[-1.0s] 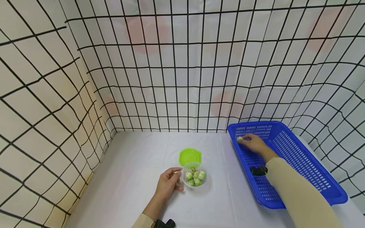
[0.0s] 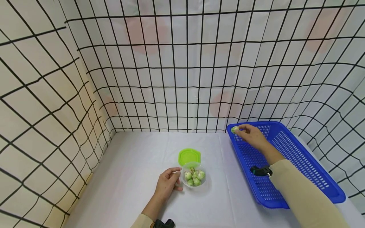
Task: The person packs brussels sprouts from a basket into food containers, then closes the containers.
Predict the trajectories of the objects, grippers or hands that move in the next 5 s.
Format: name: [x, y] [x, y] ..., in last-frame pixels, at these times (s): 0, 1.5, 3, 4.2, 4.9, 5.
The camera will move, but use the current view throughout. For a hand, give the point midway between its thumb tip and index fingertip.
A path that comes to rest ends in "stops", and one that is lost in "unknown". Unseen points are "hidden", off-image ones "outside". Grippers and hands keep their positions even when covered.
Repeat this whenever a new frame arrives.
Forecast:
pale green brussels sprout: [234, 130] [205, 150] [195, 175] hidden hidden hidden
left hand: [184, 170] [184, 170] [184, 170] [180, 157] [183, 157] [183, 157]
right hand: [238, 130] [207, 151] [195, 175] [210, 159] [203, 159] [203, 159]

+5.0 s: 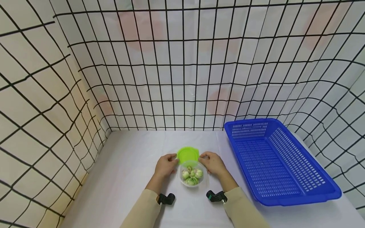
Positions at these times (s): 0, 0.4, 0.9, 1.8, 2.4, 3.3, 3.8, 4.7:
round green plastic lid: [188, 155] [188, 155] [191, 148] [191, 156] [192, 172] [192, 172] [192, 167] [192, 166]
left hand: [181, 156] [181, 156] [182, 148] [182, 155] [183, 168] [185, 167] [184, 162] [186, 160]
right hand: [201, 158] [202, 159] [204, 150] [205, 158] [209, 174] [206, 170] [205, 165] [205, 164]

